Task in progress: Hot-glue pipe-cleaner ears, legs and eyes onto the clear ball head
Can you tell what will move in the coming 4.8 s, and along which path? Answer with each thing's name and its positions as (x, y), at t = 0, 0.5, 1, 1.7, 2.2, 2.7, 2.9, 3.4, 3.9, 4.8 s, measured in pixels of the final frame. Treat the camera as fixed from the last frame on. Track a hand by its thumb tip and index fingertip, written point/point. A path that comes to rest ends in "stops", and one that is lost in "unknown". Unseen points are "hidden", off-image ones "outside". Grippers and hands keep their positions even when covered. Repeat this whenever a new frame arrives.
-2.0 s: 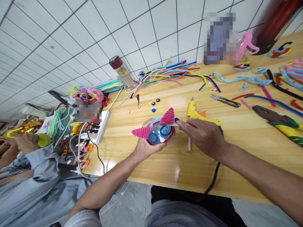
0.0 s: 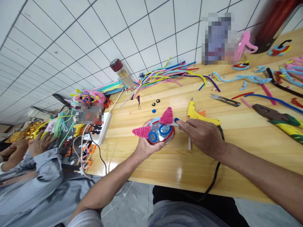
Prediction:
thin metal tweezers: (172, 124) (172, 125) (172, 124) (174, 125) (173, 124) (173, 124) (173, 125) (173, 124) (175, 125) (181, 123)
left hand: (167, 144)/(154, 121) (166, 143)/(155, 120) (166, 144)/(154, 120) (166, 144)/(154, 120) (166, 143)/(155, 120) (167, 143)/(156, 121) (167, 143)/(156, 121) (167, 143)/(155, 120) (168, 144)/(156, 120) (163, 145)/(148, 121)

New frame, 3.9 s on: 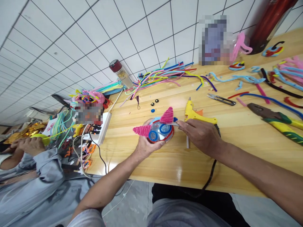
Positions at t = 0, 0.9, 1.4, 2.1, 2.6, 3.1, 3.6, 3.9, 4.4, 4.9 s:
clear ball head with pink pipe-cleaner ears: (159, 131) (156, 130) (155, 129) (156, 129) (157, 129) (154, 127) (158, 129) stops
thin metal tweezers: (173, 124) (180, 120) (182, 120) (178, 120) (180, 120) (183, 118) (187, 110) (200, 99) outside outside
left hand: (166, 142)/(155, 119) (162, 144)/(147, 121) (158, 142)/(147, 120) (158, 140)/(148, 120) (158, 138)/(148, 118) (157, 135)/(147, 118) (166, 141)/(152, 120) (166, 138)/(154, 117) (165, 136)/(158, 120) (164, 136)/(155, 120)
right hand: (181, 126)/(177, 123) (185, 124)/(181, 121) (185, 123)/(181, 121) (184, 124)/(181, 124) (183, 124)/(180, 124) (185, 123)/(181, 122) (194, 114)/(187, 111) (205, 102)/(199, 98) outside outside

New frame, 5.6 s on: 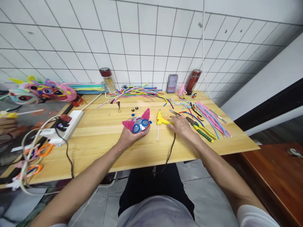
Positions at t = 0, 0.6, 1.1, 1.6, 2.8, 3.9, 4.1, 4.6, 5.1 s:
clear ball head with pink pipe-cleaner ears: (140, 125) (139, 125) (140, 125) (142, 124) (140, 125) (135, 130) (136, 130) (138, 131) (139, 131)
yellow hot glue gun: (161, 119) (163, 115) (168, 111) (166, 115) (166, 115) (158, 124) (159, 125) (159, 128) (159, 130)
left hand: (145, 132)/(137, 118) (143, 132)/(136, 117) (144, 134)/(136, 116) (134, 134)/(129, 113) (145, 117)/(140, 118) (137, 122)/(136, 123) (138, 123)/(138, 122) (139, 126)/(141, 124) (141, 126)/(143, 124)
right hand: (169, 125)/(170, 118) (166, 121)/(164, 115) (163, 116)/(163, 114) (162, 119)/(162, 119) (163, 119)/(164, 118) (155, 129)/(159, 130) (156, 129)/(161, 131) (157, 132)/(160, 133) (158, 133)/(159, 134)

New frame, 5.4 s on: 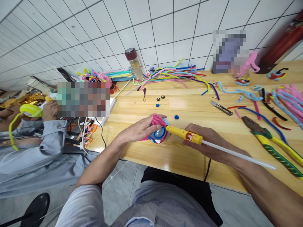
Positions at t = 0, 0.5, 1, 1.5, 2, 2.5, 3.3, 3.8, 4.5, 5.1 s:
right hand: (184, 139)/(187, 141) (186, 139)/(188, 140) (188, 138)/(188, 140) (187, 139)/(188, 140) (189, 139)/(190, 140) (189, 139)/(185, 139) (191, 138)/(185, 139) (193, 141)/(183, 138) (189, 140)/(184, 138) (189, 140)/(184, 138)

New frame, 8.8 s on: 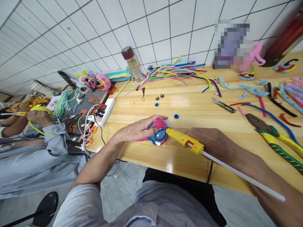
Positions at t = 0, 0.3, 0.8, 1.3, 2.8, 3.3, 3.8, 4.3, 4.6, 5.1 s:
left hand: (160, 131)/(168, 121) (161, 131)/(168, 121) (160, 130)/(167, 119) (159, 131)/(166, 120) (160, 124)/(165, 120) (160, 136)/(162, 121) stops

